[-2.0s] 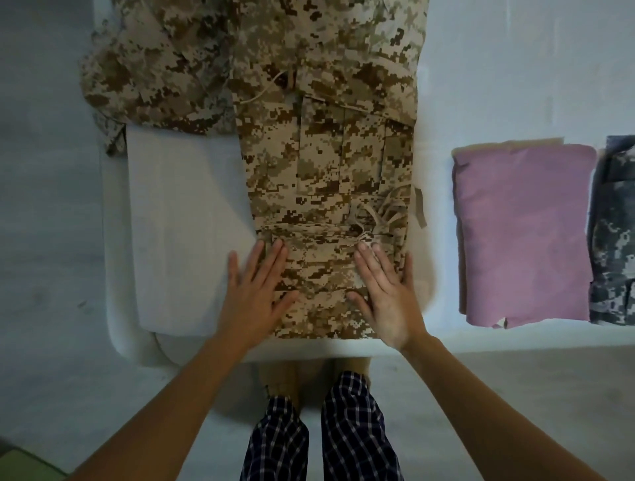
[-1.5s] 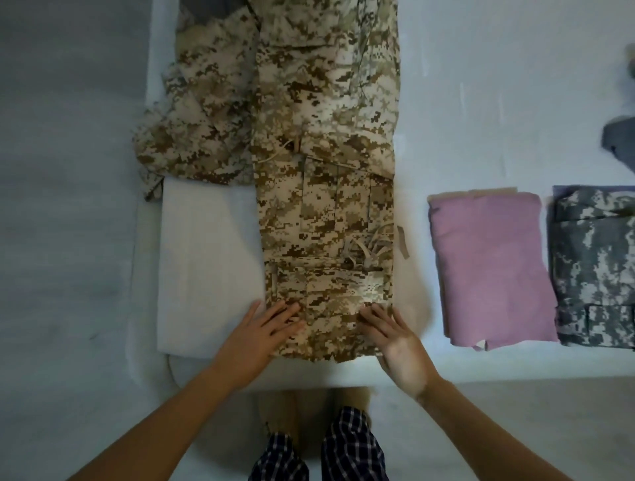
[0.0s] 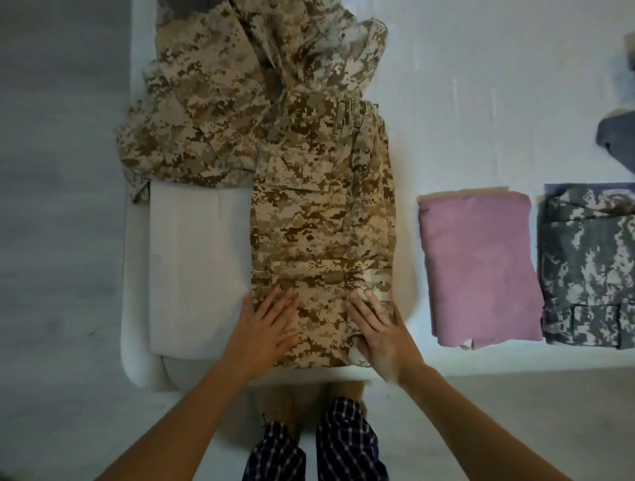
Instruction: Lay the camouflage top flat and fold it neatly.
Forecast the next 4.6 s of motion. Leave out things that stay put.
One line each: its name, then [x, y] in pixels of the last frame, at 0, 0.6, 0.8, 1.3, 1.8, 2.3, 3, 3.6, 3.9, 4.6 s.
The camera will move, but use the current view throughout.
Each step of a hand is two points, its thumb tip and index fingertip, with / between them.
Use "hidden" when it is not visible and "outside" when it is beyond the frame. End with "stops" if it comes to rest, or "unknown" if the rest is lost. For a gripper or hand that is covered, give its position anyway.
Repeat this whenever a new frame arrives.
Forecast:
tan camouflage trousers: [323, 230] [324, 228] [325, 271] [332, 361] [324, 347] [343, 380] outside outside outside outside
tan camouflage jacket: [228, 99] [228, 99] [228, 99] [228, 99] [228, 99] [228, 99] [228, 99] [228, 99] [228, 99] [261, 89]
left hand: [300, 329]/[292, 307] [257, 368]/[294, 323] [276, 390]/[307, 364] [274, 324]/[278, 322] [304, 345]/[256, 308] [308, 321]/[296, 304] outside/[633, 258] [566, 257]/[534, 239] [382, 297]/[362, 283] [259, 167]/[242, 144]
right hand: [354, 334]/[350, 298] [381, 345]/[371, 318] [403, 414]/[384, 390] [396, 319]/[390, 319] [385, 298]/[386, 304] [397, 356]/[394, 330] outside [614, 278]/outside [569, 267]/[576, 236] [323, 263]/[332, 209]

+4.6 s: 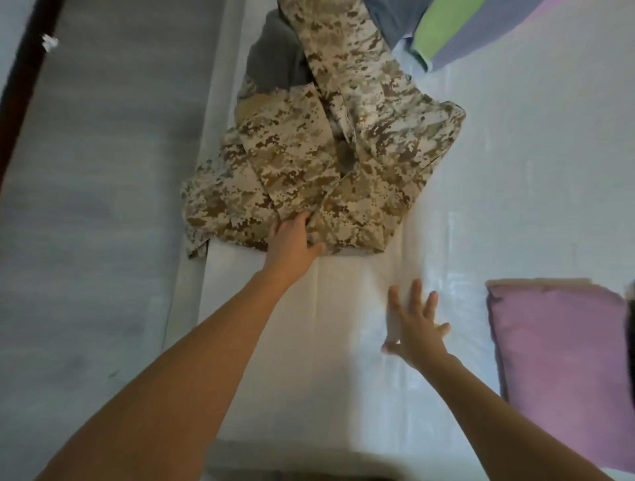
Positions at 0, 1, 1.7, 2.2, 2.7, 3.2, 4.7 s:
tan camouflage jacket: [322, 154] [361, 298] [533, 448] [572, 464] outside hidden hidden
left hand: [324, 238]/[308, 212] [325, 423]/[305, 374] unknown
right hand: [381, 345]/[392, 285] [524, 358]/[503, 366] unknown

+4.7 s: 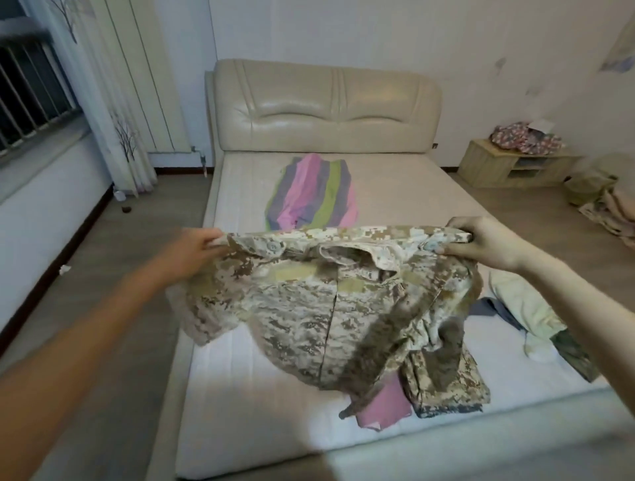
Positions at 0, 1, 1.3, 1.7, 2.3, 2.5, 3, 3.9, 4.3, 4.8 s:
tan camouflage jacket: [332, 303] [305, 320] [302, 343] [302, 342] [305, 353] [305, 352] [306, 350] [309, 338] [304, 354] [304, 352]
left hand: [230, 248]/[226, 253] [252, 262]/[249, 253] [259, 417]/[245, 410] [261, 418]/[256, 423] [289, 386]/[281, 371] [301, 381]/[291, 367] [305, 382]/[295, 371] [317, 319]/[316, 316] [269, 332]/[261, 332] [264, 332]/[259, 330]
right hand: [438, 249]/[445, 245] [363, 271]/[365, 266] [360, 393]/[374, 380] [385, 396]/[390, 399] [363, 369]/[374, 370] [367, 367]/[376, 363] [365, 354]/[366, 347] [332, 310]/[328, 316] [334, 326]/[336, 319] [350, 326]/[349, 308]

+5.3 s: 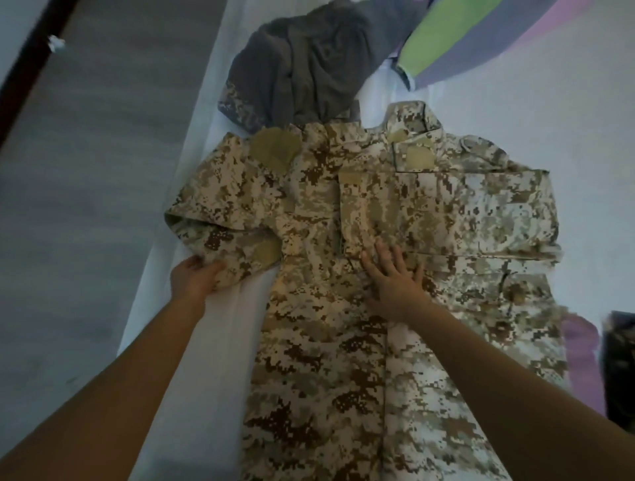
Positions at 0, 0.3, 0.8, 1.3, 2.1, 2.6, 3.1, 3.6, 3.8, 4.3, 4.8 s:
tan camouflage jacket: [387, 298] [395, 297] [421, 304] [409, 295] [402, 286] [399, 273] [396, 275] [468, 351] [426, 420] [408, 410] [399, 412]
left hand: [228, 259]/[211, 255] [63, 157]/[74, 153] [418, 261]/[433, 219] [320, 248]/[303, 198] [317, 214]/[310, 202] [334, 169]/[315, 169] [335, 168]/[319, 163] [281, 277]/[297, 270] [278, 431]/[288, 409] [297, 388]/[271, 370] [297, 398]/[280, 368]
right hand: [361, 294]/[362, 252] [379, 269]/[385, 240] [551, 257]/[533, 268] [504, 206]/[506, 209] [527, 213]/[568, 201] [518, 207]/[528, 200] [528, 202]/[534, 192] outside outside/[588, 434] [537, 446]/[576, 423] [529, 441]/[560, 420]

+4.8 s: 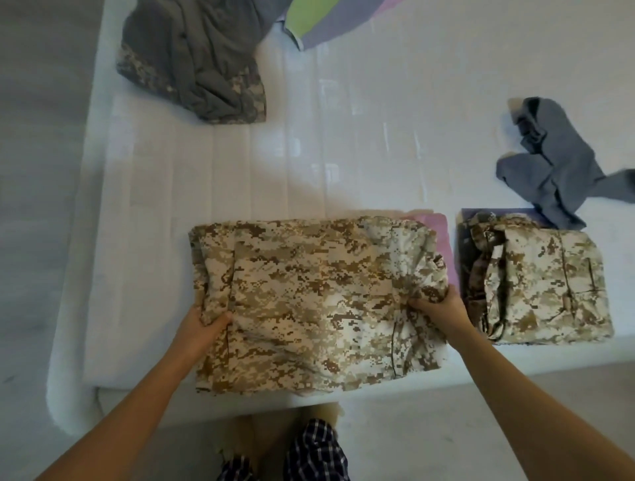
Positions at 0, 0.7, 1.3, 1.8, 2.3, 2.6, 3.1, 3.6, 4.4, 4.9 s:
tan camouflage jacket: [317, 304] [242, 275] [237, 265] [225, 266] [228, 260] [236, 264] [240, 263] [235, 262] [311, 264] [310, 267]
left hand: [234, 309]/[219, 295] [102, 276]/[80, 255] [170, 353]/[163, 355] [179, 324]/[172, 338] [204, 324]/[202, 316] [203, 345]/[199, 345] [139, 295]/[114, 286] [138, 279]/[123, 276] [287, 298]/[286, 264] [298, 241]/[292, 206]
right hand: [407, 300]/[429, 286] [369, 256]/[383, 241] [299, 342]/[309, 349] [281, 323]/[282, 331] [267, 313]/[268, 320] [313, 326]/[322, 320] [353, 252]/[355, 249] [216, 286]/[231, 248] [338, 246]/[345, 242] [332, 241]/[360, 220]

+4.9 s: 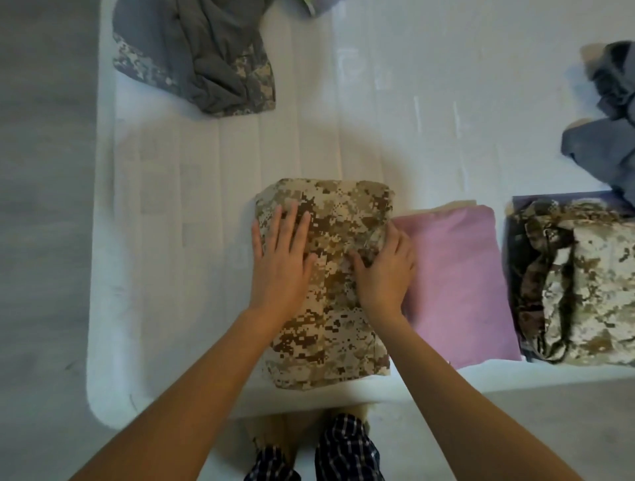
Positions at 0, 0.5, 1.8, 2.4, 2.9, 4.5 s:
tan camouflage trousers: [582, 285] [582, 285] [588, 292] outside [354, 313] outside
tan camouflage jacket: [325, 283] [317, 281] [340, 285] [340, 285] hidden outside
folded grey camouflage trousers: [516, 263] [516, 263] [560, 209] [563, 216] [307, 190] [614, 193]
left hand: [313, 250]/[304, 211] [298, 253]/[293, 224] [611, 275]/[519, 261] outside/[619, 274] [309, 332]/[287, 293] outside/[584, 317]
right hand: [352, 247]/[386, 220] [328, 246]/[334, 215] outside/[634, 294] outside [435, 320]/[417, 291] outside

